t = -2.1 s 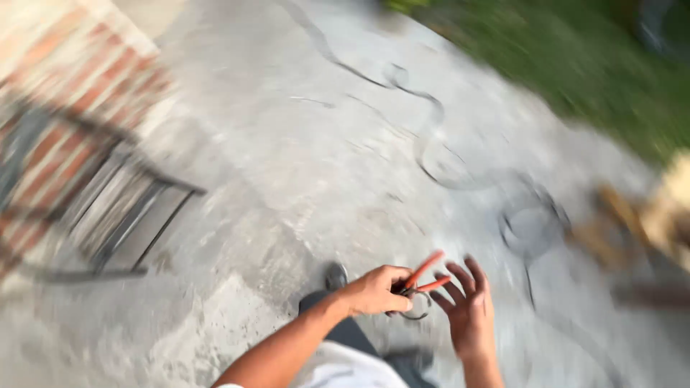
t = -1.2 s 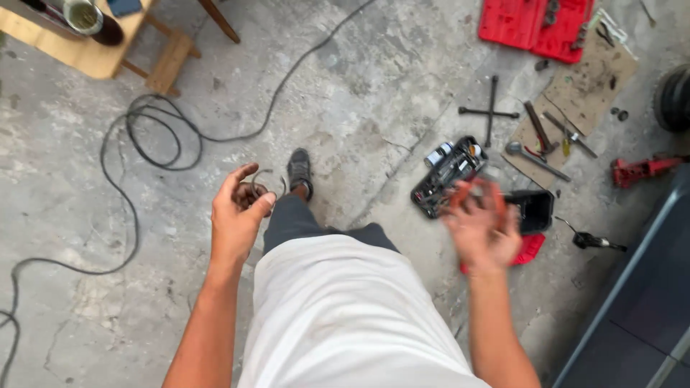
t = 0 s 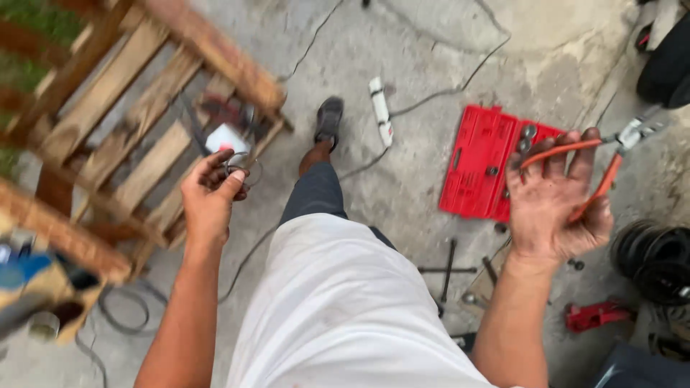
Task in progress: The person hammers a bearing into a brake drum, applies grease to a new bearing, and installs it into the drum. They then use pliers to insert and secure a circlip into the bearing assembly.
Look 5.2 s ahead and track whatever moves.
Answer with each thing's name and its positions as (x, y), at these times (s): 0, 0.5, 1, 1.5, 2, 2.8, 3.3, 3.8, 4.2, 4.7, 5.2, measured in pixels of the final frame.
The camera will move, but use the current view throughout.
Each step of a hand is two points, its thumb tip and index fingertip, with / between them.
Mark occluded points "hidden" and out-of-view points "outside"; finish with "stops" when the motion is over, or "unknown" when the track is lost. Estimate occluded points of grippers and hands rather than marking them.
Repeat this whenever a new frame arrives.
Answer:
orange-handled pliers: (599, 160) outside outside outside outside outside outside outside outside outside outside
metal circlip: (245, 172) outside outside outside outside outside outside outside outside outside outside
left hand: (240, 170)/(232, 150) outside outside outside outside outside outside outside outside outside outside
right hand: (602, 202)/(590, 135) outside outside outside outside outside outside outside outside outside outside

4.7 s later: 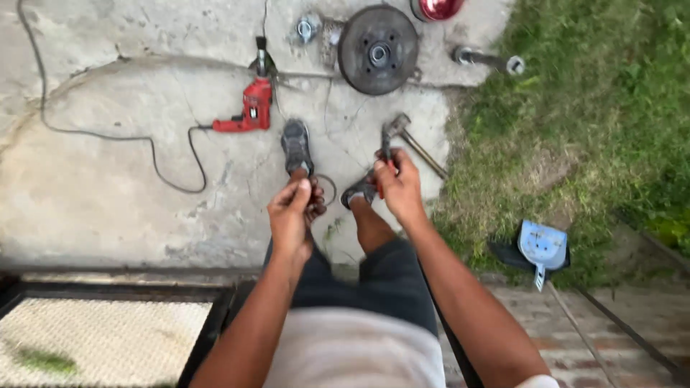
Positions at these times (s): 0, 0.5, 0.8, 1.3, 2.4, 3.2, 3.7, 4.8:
orange-handled pliers: (386, 161) (367, 160) (401, 152) (426, 128) (420, 75) (323, 152) (386, 75) (415, 84)
metal circlip: (320, 191) (294, 159) (311, 140) (332, 122) (333, 70) hidden hidden hidden
dark round brake drum: (378, 51) (378, 51) (378, 51) (378, 51) (377, 54) (284, 165) (278, 105) (303, 94)
dirty white rag: hidden hidden hidden hidden (337, 34) (337, 34) (367, 56) (403, 92)
left hand: (308, 186)/(312, 185) (291, 143)/(292, 148) (312, 120)/(307, 128) (334, 106)/(338, 102) (361, 51)/(350, 51) unknown
right hand: (378, 168)/(382, 160) (355, 160)/(359, 158) (390, 159)/(387, 149) (413, 125)/(411, 121) (421, 56)/(415, 63) (309, 126)/(308, 130) (374, 78)/(391, 73) (402, 86)/(418, 73)

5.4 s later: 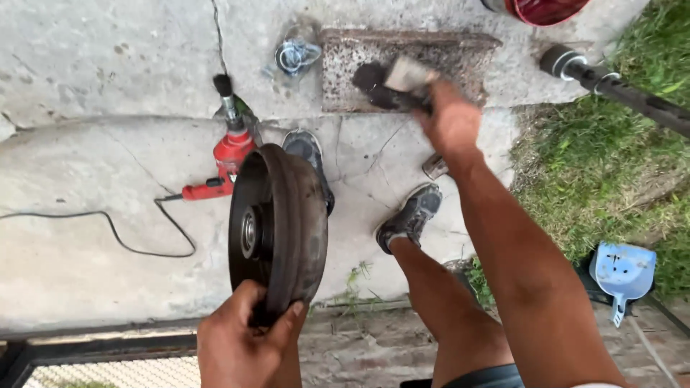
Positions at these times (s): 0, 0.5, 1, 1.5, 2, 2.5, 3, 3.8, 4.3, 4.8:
orange-handled pliers: (475, 142) (465, 160) (481, 125) (484, 99) hidden hidden hidden hidden hidden hidden
dark round brake drum: (277, 232) (375, 170) (408, 92) (405, 77) (411, 87) (411, 87) hidden hidden hidden hidden
dirty white rag: (401, 99) (465, 200) (462, 156) (453, 150) (511, 194) outside outside outside outside outside
left hand: (297, 307)/(270, 313) (363, 249)/(369, 253) (357, 158)/(354, 165) (364, 137)/(363, 144) (347, 189)/(349, 174) outside outside outside unknown
right hand: (415, 107)/(435, 90) (429, 159)/(434, 157) (455, 121)/(458, 119) (462, 101)/(473, 96) (531, 163)/(549, 154) (419, 328)/(389, 295) outside unknown

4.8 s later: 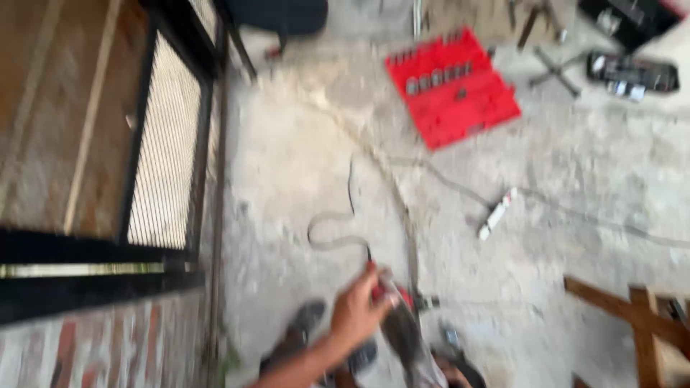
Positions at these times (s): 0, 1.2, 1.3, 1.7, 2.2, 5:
dirty white rag: (408, 336) (355, 332) (352, 333) (368, 329) (354, 335) hidden
left hand: (394, 299)/(386, 270) (347, 305)/(341, 308) (344, 311)/(332, 314) (350, 314)/(358, 302) (330, 309)/(324, 317) (355, 260)/(362, 259)
right hand: (421, 363)/(423, 353) (375, 317)/(379, 314) (369, 319)/(375, 311) (406, 316)/(414, 312) (377, 323)/(386, 318) unknown

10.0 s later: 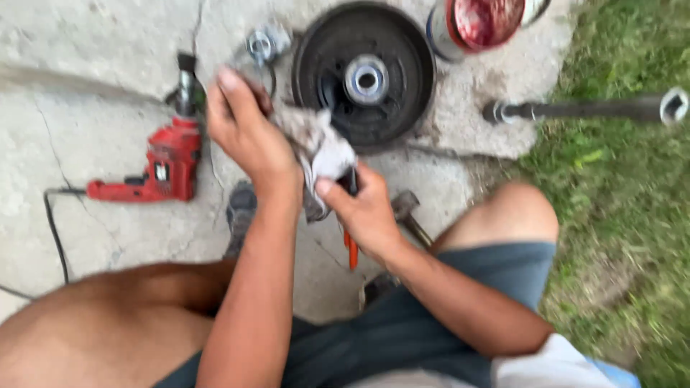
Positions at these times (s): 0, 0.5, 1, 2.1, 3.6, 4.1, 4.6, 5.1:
orange-handled pliers: (351, 221) (492, 204) (456, 139) hidden (432, 132) (432, 132) (432, 132) hidden
metal circlip: (259, 82) (244, 80) (280, 118) (367, 78) hidden hidden hidden hidden
dirty white rag: (316, 151) (467, 130) (439, 98) hidden (447, 94) (537, 156) (613, 151) (534, 103)
left hand: (222, 76)/(254, 96) (213, 116)/(247, 117) (263, 147)/(281, 161) (356, 82)/(355, 62) (356, 163)/(356, 154) (526, 117)/(554, 130) (560, 100)/(585, 103) (533, 111)/(507, 38)
right hand: (320, 180)/(323, 164) (475, 159)/(495, 133) (439, 118)/(454, 86) (396, 75)/(394, 49) (436, 102)/(453, 93) (522, 174)/(542, 124) (627, 155)/(637, 123) (527, 112)/(541, 85)

